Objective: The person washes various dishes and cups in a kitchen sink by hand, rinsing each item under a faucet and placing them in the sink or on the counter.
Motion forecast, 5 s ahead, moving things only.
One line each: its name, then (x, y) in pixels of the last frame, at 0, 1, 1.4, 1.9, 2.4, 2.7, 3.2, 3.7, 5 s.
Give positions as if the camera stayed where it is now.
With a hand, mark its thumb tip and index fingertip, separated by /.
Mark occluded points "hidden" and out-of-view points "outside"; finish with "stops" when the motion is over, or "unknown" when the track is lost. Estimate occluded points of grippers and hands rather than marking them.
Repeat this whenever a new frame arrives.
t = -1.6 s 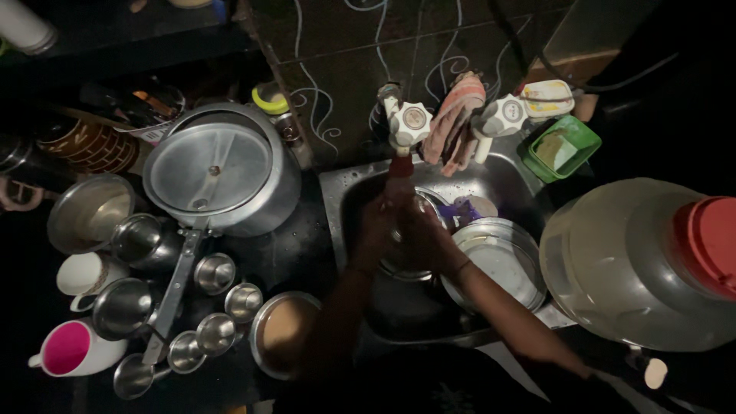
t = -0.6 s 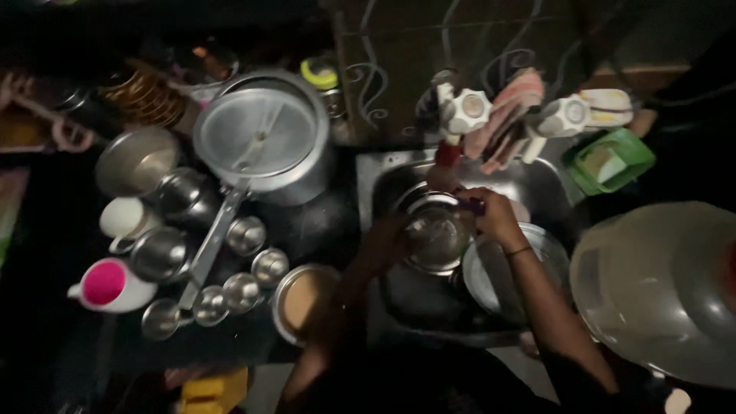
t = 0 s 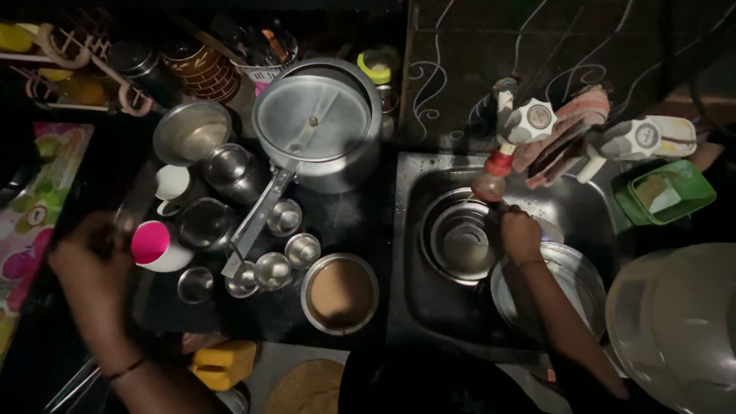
purple tea strainer: (538, 233) (496, 205) (490, 214) (458, 219) (473, 226) (465, 228) (463, 229) (450, 219) (457, 230)
shallow steel dish: (132, 207) (138, 294) stops
left hand: (131, 234)/(120, 230) (142, 298)/(117, 294) (236, 275)/(208, 260) (462, 249)/(464, 237) (470, 253)/(473, 239) (462, 251)/(468, 245) (458, 249)/(464, 249) (449, 246)/(450, 246) (460, 249)/(464, 249)
right hand: (507, 217)/(509, 220) (553, 241)/(560, 236) (511, 275)/(507, 250) (480, 319)/(477, 295) (532, 150)/(527, 101) (524, 153)/(512, 117) (514, 148)/(526, 102) (454, 242)/(454, 221) (474, 228)/(474, 212)

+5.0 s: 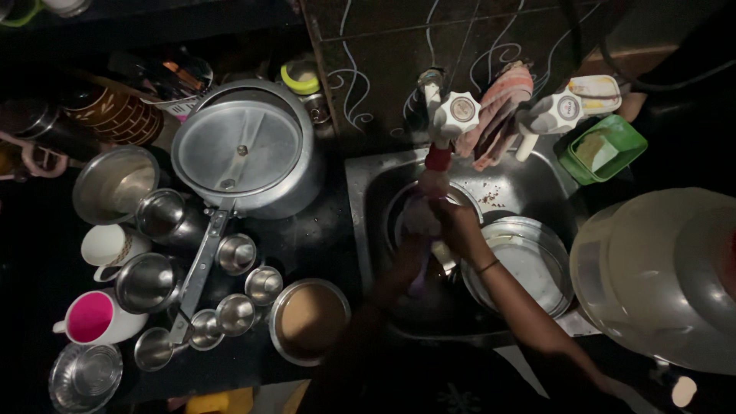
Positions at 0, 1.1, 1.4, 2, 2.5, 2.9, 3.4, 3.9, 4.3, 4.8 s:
purple tea strainer: (419, 224) (416, 208) (418, 213) (394, 220) (366, 228) (96, 266) (62, 374) (92, 375) stops
small steel bowl: (432, 238) (432, 238) (432, 238) (406, 242) (401, 240) (384, 248) (376, 250) (385, 245) (406, 242) (404, 238)
left hand: (426, 241)/(431, 240) (424, 245)/(415, 234) (421, 244)/(415, 235) (395, 250)/(395, 246) (362, 270)/(360, 254) (157, 331)/(132, 321) (87, 389)/(71, 406) outside (292, 285)/(271, 276) (442, 242)/(439, 226)
right hand: (433, 219)/(431, 203) (467, 222)/(466, 209) (440, 223)/(441, 216) (440, 219)/(441, 208) (441, 219)/(440, 214) (431, 219)/(431, 219) (435, 228)/(430, 221) (430, 237)/(425, 229) (438, 234)/(436, 221) (436, 235)/(433, 218)

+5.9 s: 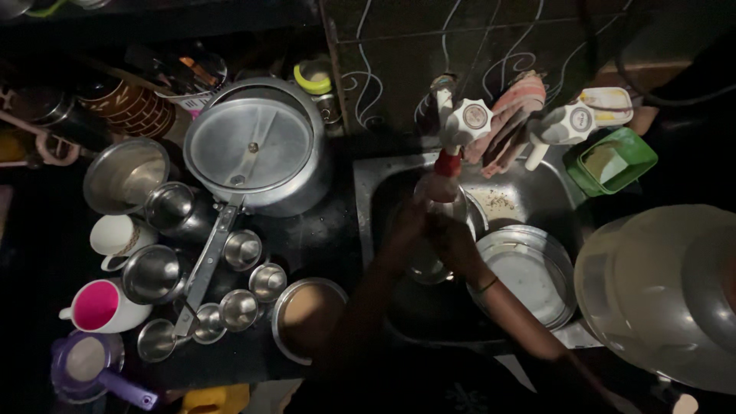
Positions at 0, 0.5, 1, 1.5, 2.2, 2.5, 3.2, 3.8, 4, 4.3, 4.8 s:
small steel bowl: (443, 213) (452, 217) (449, 220) (447, 217) (443, 218) (446, 213) (446, 212) (463, 220) (425, 229) (403, 228) (385, 234)
wider steel bowl: (430, 265) (430, 265) (430, 265) (430, 265) (430, 265) (430, 265) (430, 265) (430, 265) (430, 265) (430, 265) (436, 224)
left hand: (427, 213)/(428, 200) (432, 208)/(433, 191) (430, 215)/(431, 189) (432, 206)/(432, 189) (435, 207)/(440, 196) (431, 205)/(433, 193) (427, 204)/(428, 195) (435, 199)/(442, 197) (419, 203)/(425, 204) (389, 201)/(391, 200) (365, 198)/(367, 207)
right hand: (438, 227)/(427, 219) (475, 146)/(468, 104) (445, 136)/(457, 98) (471, 227)/(465, 212) (451, 230)/(452, 207) (450, 191)/(449, 181) (455, 185)/(450, 181) (477, 188)/(471, 193) (457, 220)/(449, 221) (428, 277)/(425, 273) (440, 244)/(437, 238)

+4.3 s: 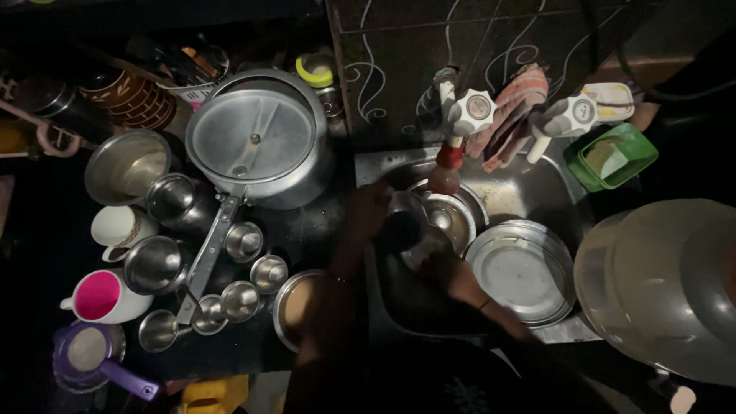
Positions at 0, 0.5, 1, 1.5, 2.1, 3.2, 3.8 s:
small steel bowl: (401, 222) (384, 228) (388, 249) (394, 256) (378, 283) (103, 214) (89, 215)
wider steel bowl: (443, 230) (439, 212) (436, 238) (432, 231) (414, 230) (415, 236) (412, 220)
left hand: (388, 195)/(390, 194) (364, 192)/(366, 201) (389, 206)/(387, 204) (401, 209)/(400, 209) (378, 236)/(378, 232) (81, 163)/(67, 165) (102, 166)/(98, 172)
right hand: (426, 272)/(423, 268) (438, 239)/(436, 233) (451, 218)/(447, 212) (457, 208)/(450, 203) (440, 223)/(440, 210) (443, 226)/(427, 219) (450, 209)/(450, 221)

